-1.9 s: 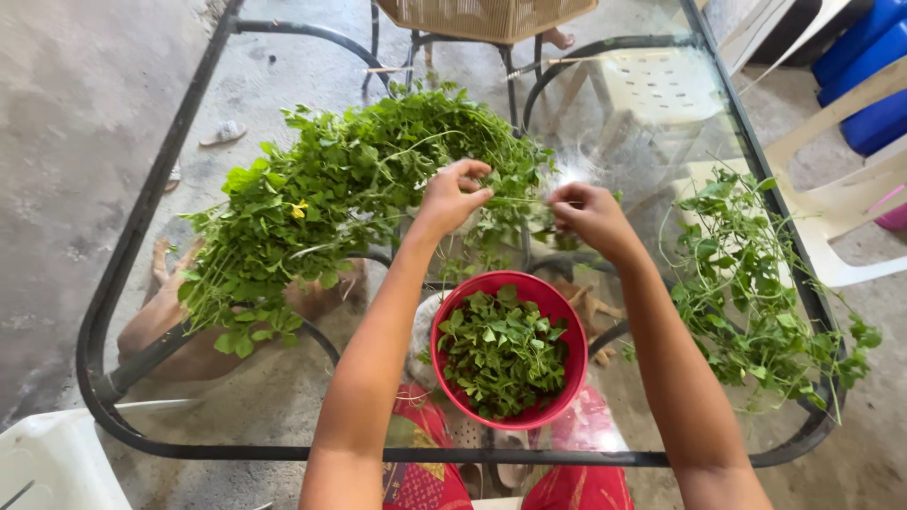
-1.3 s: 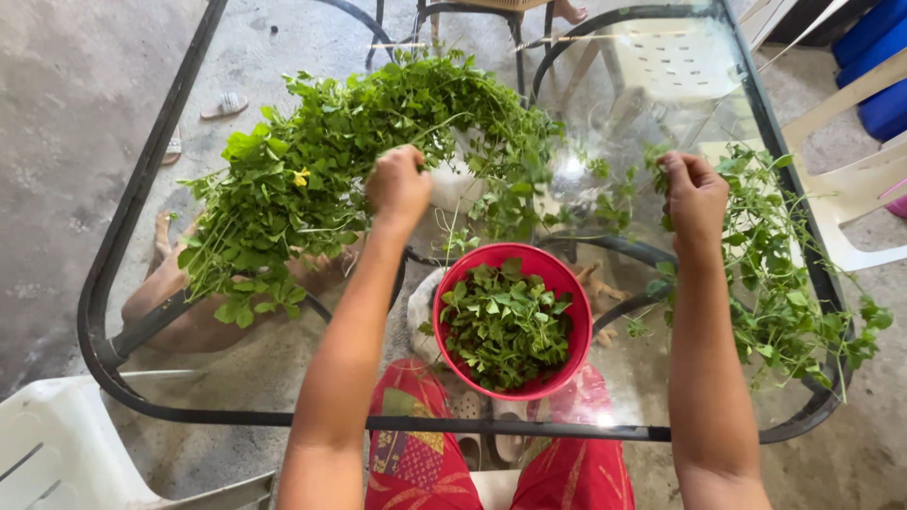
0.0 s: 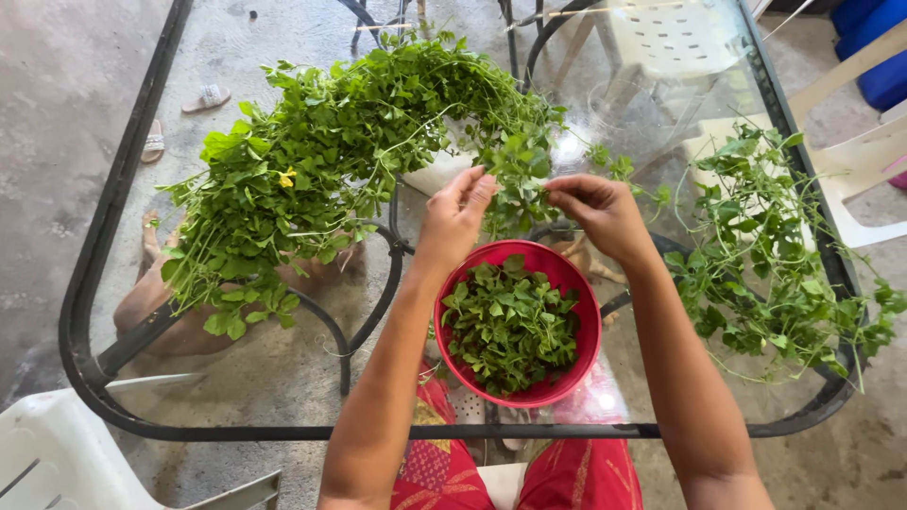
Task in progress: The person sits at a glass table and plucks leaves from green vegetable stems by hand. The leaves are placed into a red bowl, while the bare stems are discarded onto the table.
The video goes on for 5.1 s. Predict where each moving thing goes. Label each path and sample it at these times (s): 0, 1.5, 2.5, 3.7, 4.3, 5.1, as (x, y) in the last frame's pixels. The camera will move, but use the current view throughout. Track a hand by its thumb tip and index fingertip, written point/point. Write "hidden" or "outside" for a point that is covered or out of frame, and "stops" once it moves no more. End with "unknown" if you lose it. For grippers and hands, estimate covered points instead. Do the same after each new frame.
leafy green stem: (519, 177) (537, 203) (534, 199) (527, 227) (542, 225) (526, 198)
left hand: (488, 182)/(485, 167) (536, 239)/(530, 185) (425, 157)/(422, 149) (514, 239)/(519, 226) (523, 245)/(530, 222) (507, 213)/(507, 197)
right hand: (555, 200)/(548, 186) (558, 201)/(554, 192) (558, 226)/(550, 182) (543, 216)/(536, 217) (557, 195)/(552, 202) (539, 219)/(532, 208)

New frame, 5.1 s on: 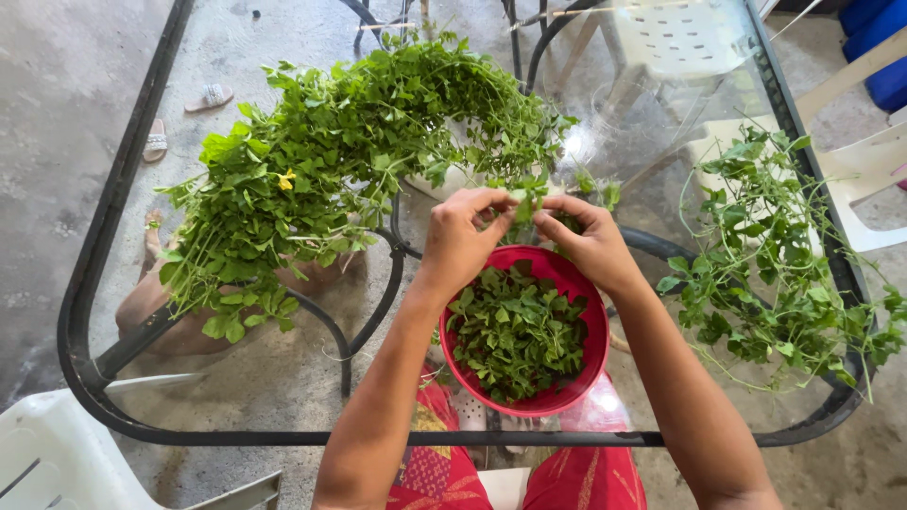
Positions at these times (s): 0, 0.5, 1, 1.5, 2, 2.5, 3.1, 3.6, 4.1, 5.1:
left hand: (508, 216)/(507, 200) (529, 239)/(527, 198) (504, 225)/(518, 218) (521, 211)/(529, 189) (518, 219)/(513, 214) (524, 227)/(514, 227) (515, 225)/(512, 222) (553, 287)/(552, 279) (468, 170)/(485, 170) (488, 190)/(478, 176)
right hand: (541, 222)/(533, 211) (532, 233)/(532, 217) (546, 217)/(544, 213) (533, 229)/(540, 222) (536, 228)/(548, 224) (534, 228)/(548, 224) (531, 228)/(538, 216) (573, 191)/(564, 185) (550, 203)/(533, 195) (556, 207)/(554, 189)

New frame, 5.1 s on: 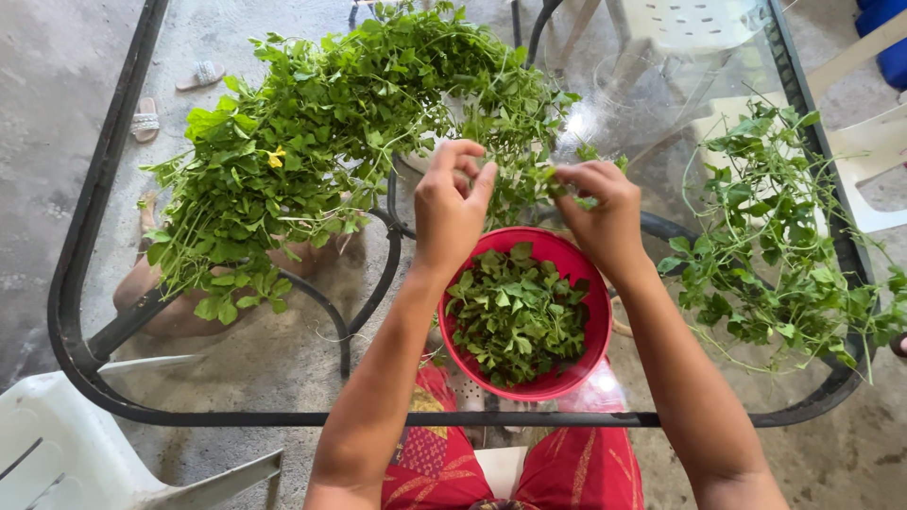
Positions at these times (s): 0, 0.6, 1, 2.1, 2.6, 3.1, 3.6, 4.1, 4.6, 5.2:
leafy green stem: (533, 178) (532, 194) (534, 181) (527, 193) (531, 171) (515, 177) (525, 184) (534, 185) (537, 188) (560, 139)
left hand: (489, 173)/(478, 158) (526, 196)/(527, 186) (511, 175)/(517, 162) (516, 199)/(513, 198) (467, 175)/(482, 172) (469, 156)/(483, 154) (512, 175)/(506, 148) (528, 189)/(523, 182) (538, 204)/(532, 193) (510, 197)/(494, 224)
right hand: (559, 191)/(557, 171) (536, 204)/(543, 189) (551, 196)/(551, 180) (534, 207)/(535, 190) (577, 168)/(566, 151) (556, 184)/(547, 165) (541, 201)/(537, 196) (548, 195)/(542, 192) (541, 202)/(540, 187) (596, 161)/(592, 160)

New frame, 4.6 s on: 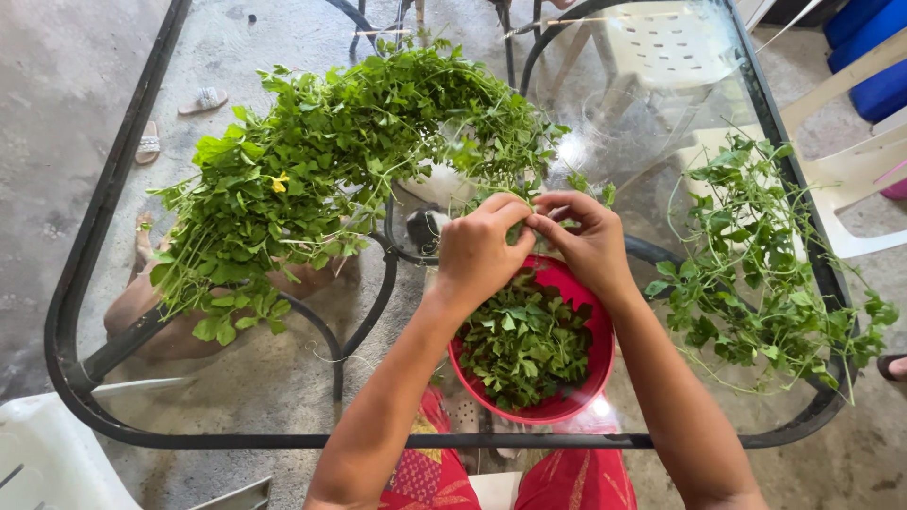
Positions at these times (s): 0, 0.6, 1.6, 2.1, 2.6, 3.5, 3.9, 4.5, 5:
leafy green stem: (531, 210) (553, 163) (596, 152) (622, 113) hidden hidden hidden hidden hidden
small leafy sprig: hidden hidden hidden hidden (577, 158) (604, 190) (580, 197) (618, 206) (616, 199)
left hand: (533, 225)/(527, 214) (506, 218)/(491, 243) (521, 227)/(528, 218) (546, 217)/(551, 193) (545, 137)/(544, 134) (532, 187)/(534, 180) (509, 193)/(508, 187) (500, 204)/(501, 198) (502, 205)/(502, 199)
right hand: (536, 222)/(535, 209) (588, 184)/(583, 183) (593, 183)/(589, 181) (645, 201)/(639, 182) (671, 268)/(664, 249) (634, 190)/(630, 176) (591, 213)/(595, 195) (611, 207)/(603, 196) (610, 210)/(605, 201)

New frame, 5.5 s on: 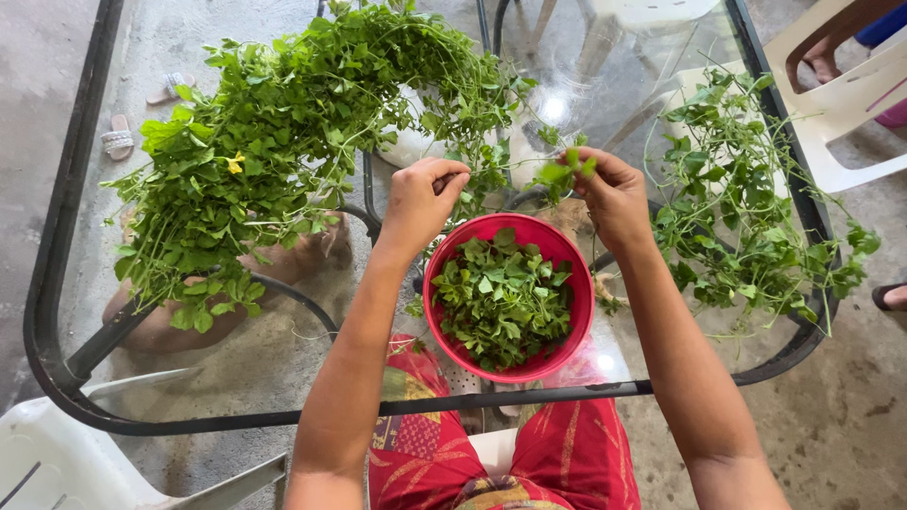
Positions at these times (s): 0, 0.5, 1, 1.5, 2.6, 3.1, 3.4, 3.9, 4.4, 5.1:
red plastic bowl: (507, 297) (507, 297) (507, 297) (507, 297) (507, 297) (509, 277) (513, 271) (517, 298) (511, 304) (504, 299)
small leafy sprig: (564, 170) (555, 167) (555, 159) (538, 127) hidden hidden hidden hidden hidden hidden
left hand: (466, 175)/(464, 169) (543, 173)/(554, 162) (549, 158)/(545, 155) (519, 116)/(519, 113) (568, 253)/(561, 248) (483, 297)/(499, 277) (501, 273)/(511, 258) (492, 326)/(500, 294) (506, 316)/(500, 295) (427, 164)/(429, 164)
right hand: (576, 166)/(572, 152) (558, 159)/(558, 146) (558, 157)/(553, 155) (668, 127)/(661, 128) (633, 248)/(638, 225) (541, 316)/(529, 303) (560, 279)/(548, 255) (547, 332)/(529, 302) (531, 310)/(519, 278) (447, 91)/(443, 85)

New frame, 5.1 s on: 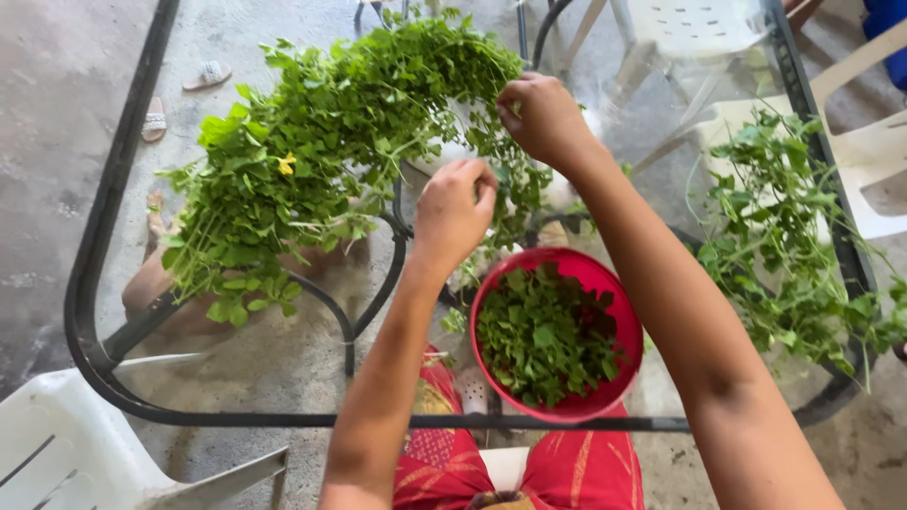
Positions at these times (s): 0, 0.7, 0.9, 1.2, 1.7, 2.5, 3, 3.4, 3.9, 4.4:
leafy vine with yellow flower: (306, 153) (306, 153) (306, 153) (306, 153) (306, 153) (300, 156) (394, 159) (449, 127) (662, 89) (686, 132)
left hand: (489, 184)/(490, 184) (452, 177)/(450, 155) (442, 179)/(433, 151) (466, 192)/(466, 178) (421, 164)/(420, 154) (384, 172)/(367, 157) (431, 175)/(399, 137) (472, 149)/(471, 127) (472, 133)/(458, 70) (428, 87)/(417, 57)
right hand: (507, 111)/(503, 106) (549, 10)/(545, 11) (580, 11)/(574, 14) (544, 89)/(546, 64) (400, 107)/(400, 104) (361, 136)/(352, 116) (453, 121)/(464, 105) (474, 147)/(465, 105) (665, 66)/(650, 71) (699, 115)/(680, 121)

